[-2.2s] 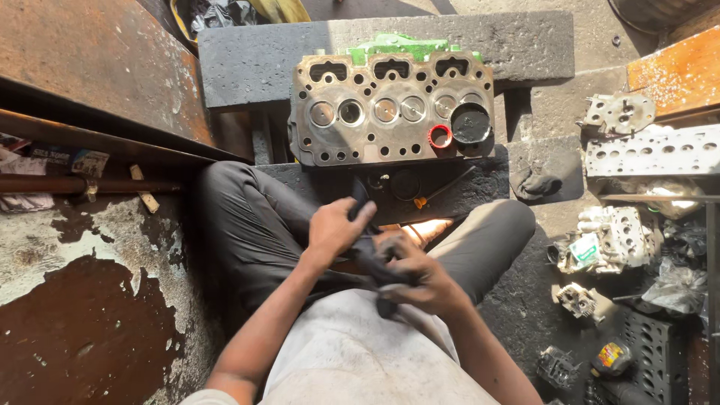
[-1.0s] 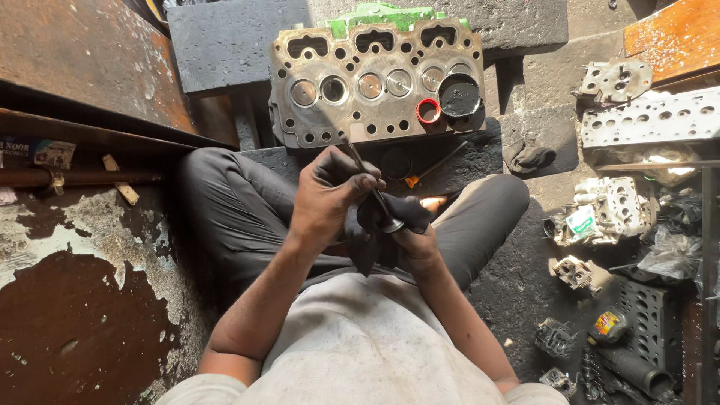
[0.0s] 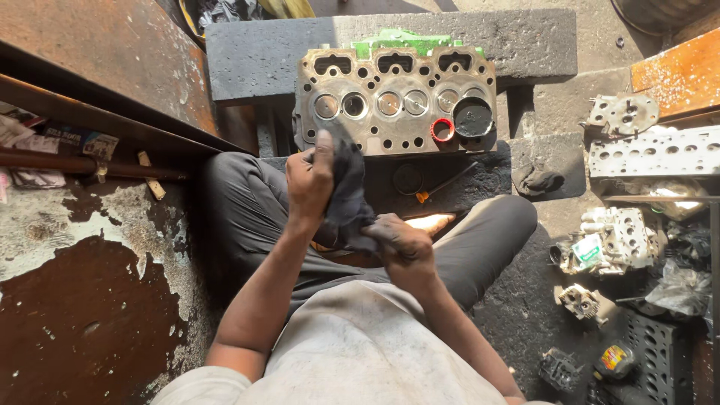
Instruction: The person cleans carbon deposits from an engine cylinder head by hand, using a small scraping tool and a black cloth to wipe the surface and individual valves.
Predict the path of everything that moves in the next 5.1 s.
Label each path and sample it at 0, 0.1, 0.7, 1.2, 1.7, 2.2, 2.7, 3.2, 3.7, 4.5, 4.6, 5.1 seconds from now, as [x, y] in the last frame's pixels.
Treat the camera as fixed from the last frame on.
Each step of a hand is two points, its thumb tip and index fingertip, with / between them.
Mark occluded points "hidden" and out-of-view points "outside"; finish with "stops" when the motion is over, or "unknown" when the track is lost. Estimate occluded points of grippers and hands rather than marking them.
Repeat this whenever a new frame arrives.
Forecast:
steel engine valve: [404, 216] [402, 214] [390, 198] [385, 207] [404, 185] [392, 203] [393, 212] [327, 164] [288, 173] [285, 169] stops
black cloth: [347, 194] [338, 197] [395, 232] [389, 239] [406, 218] [395, 226] [380, 242] [332, 229] [341, 217] stops
left hand: [323, 130]/[330, 164] [312, 122]/[329, 140] [375, 187]/[388, 180] [381, 188]/[394, 178] [408, 206]/[400, 192] [387, 198]/[393, 183] [408, 215]/[384, 200] [316, 152]/[322, 143] [282, 170]/[288, 163] [284, 169]/[288, 165] stops
right hand: [379, 237]/[369, 229] [387, 241]/[374, 238] [404, 233]/[388, 211] [407, 224]/[387, 213] [391, 235]/[389, 200] [415, 242]/[430, 220] [386, 241]/[366, 195] [352, 226]/[350, 203] [467, 149]/[469, 142] [461, 161]/[470, 142] [463, 167]/[471, 136] [468, 184]/[485, 135]

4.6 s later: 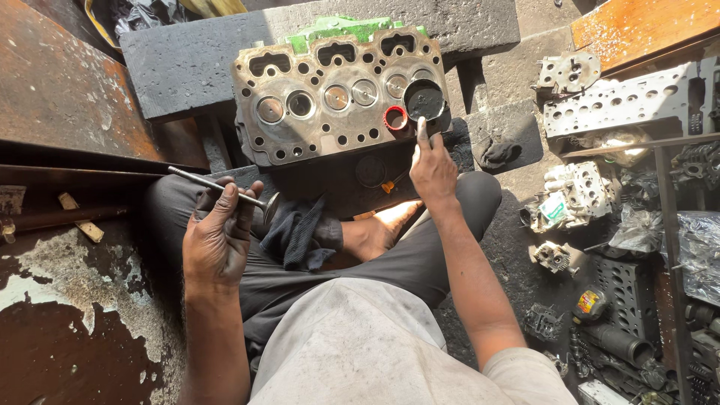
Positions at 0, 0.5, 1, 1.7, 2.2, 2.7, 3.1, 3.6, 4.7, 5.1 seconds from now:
steel engine valve: [227, 190] [231, 187] [253, 177] [327, 199] [327, 210] [327, 214] [322, 223] [326, 221] [320, 229] [319, 225]
left hand: [226, 190]/[230, 184] [228, 188]/[233, 183] [262, 181]/[261, 164] [353, 216]/[345, 201] [342, 227]/[348, 209] [346, 232]/[347, 216] [341, 238]/[347, 227] [347, 243]/[343, 223] [337, 243]/[337, 229] [337, 239]/[341, 226]
right hand: [422, 151]/[425, 118] [429, 167]/[439, 115] [445, 160]/[424, 139] [374, 236]/[384, 208] [375, 239]/[383, 217] [374, 244]/[384, 219] [373, 247]/[379, 222] [373, 252]/[385, 231] [367, 252]/[377, 232] [366, 238]/[366, 213]

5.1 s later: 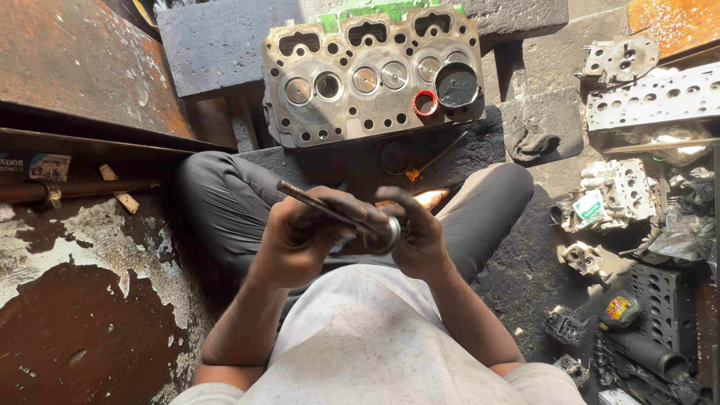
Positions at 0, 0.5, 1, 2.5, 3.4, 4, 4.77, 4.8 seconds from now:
steel engine valve: [338, 214] [336, 215] [335, 213] [261, 177] [348, 91] [336, 89] [324, 91] [323, 91]
left hand: [354, 229]/[359, 216] [363, 230]/[348, 206] [352, 225]/[361, 211] [287, 182]/[266, 170] [220, 165]/[223, 165] [212, 160]/[217, 157] stops
right hand: [384, 230]/[385, 205] [386, 233]/[388, 211] [387, 233]/[381, 209] [327, 210]/[330, 187] [362, 88]/[377, 67] [337, 90]/[345, 73] [318, 99]/[328, 84] [317, 98]/[327, 82]

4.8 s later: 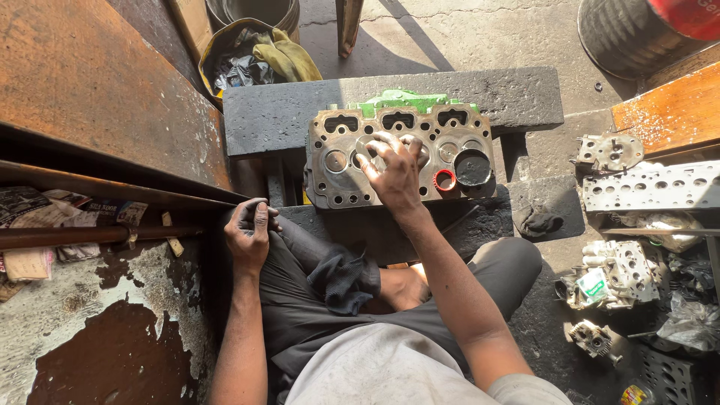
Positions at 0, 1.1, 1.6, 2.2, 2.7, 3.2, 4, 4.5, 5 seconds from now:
valve lapping stick with orange tip: [461, 219] [461, 219] [461, 219] [455, 220] [472, 229] [395, 160] [367, 148] [366, 149] [380, 132]
left hand: [264, 206]/[267, 201] [266, 206]/[268, 200] [275, 207]/[274, 199] [274, 205]/[273, 198] [364, 158]/[334, 130] [360, 142]/[330, 123] [290, 172]/[287, 161] [311, 180]/[301, 157] [363, 101]/[371, 83]
right hand: [359, 161]/[369, 149] [357, 188]/[369, 154] [347, 277]/[349, 267] [454, 225]/[461, 224] [462, 222]/[466, 224] [382, 164]/[384, 157] [377, 156]/[361, 151] [376, 158]/[369, 153] [371, 106]/[365, 86]

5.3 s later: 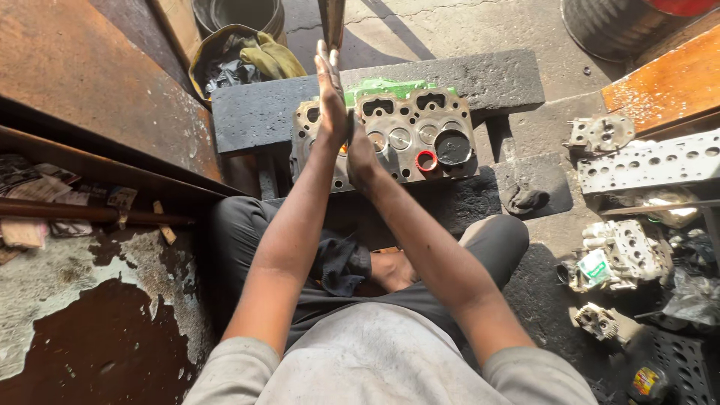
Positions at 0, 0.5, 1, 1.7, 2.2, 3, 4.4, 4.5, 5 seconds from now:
steel engine valve: [340, 148] [340, 148] [340, 148] [348, 192] [339, 238] [286, 215] [334, 201] [339, 205] [343, 222]
valve lapping stick with orange tip: [348, 129] [352, 124] [350, 135] [435, 154] [411, 234] [418, 222] [424, 206] stops
left hand: [317, 67]/[318, 44] [337, 89]/[357, 85] [314, 174]/[305, 157] [316, 210]/[319, 185] [337, 238]/[343, 233] [277, 211]/[288, 209] [341, 214]/[341, 190] [348, 220]/[350, 197] [351, 227]/[356, 216]
right hand: [354, 118]/[335, 111] [371, 93]/[343, 95] [361, 128]/[384, 104] [435, 150]/[429, 165] [380, 234]/[377, 237] [423, 218]/[425, 214] [391, 279]/[385, 202] [382, 281]/[391, 208] [391, 273]/[395, 216]

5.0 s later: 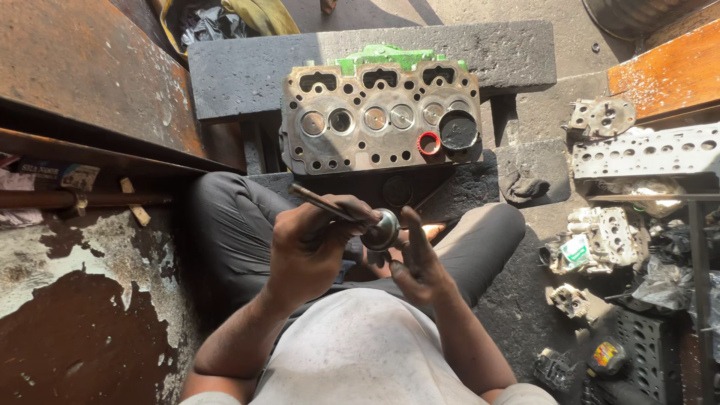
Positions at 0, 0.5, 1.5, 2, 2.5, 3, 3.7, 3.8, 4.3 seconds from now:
steel engine valve: [347, 215] [357, 226] [360, 221] [364, 217] [361, 214] [362, 212] [364, 214] [365, 214] [361, 208]
left hand: [356, 223]/[364, 212] [365, 230]/[375, 220] [369, 229]/[374, 216] [376, 226]/[376, 212] [377, 229]/[374, 209] [379, 229]/[373, 209] [384, 227]/[372, 212] [386, 226]/[372, 212] [387, 218]/[368, 211]
right hand: [394, 267]/[404, 209] [392, 254]/[410, 224] [398, 251]/[394, 219] [397, 246]/[392, 226] [399, 255]/[396, 234] [399, 245]/[395, 211] [399, 249]/[399, 213] [400, 252]/[398, 221] [394, 250]/[402, 230]

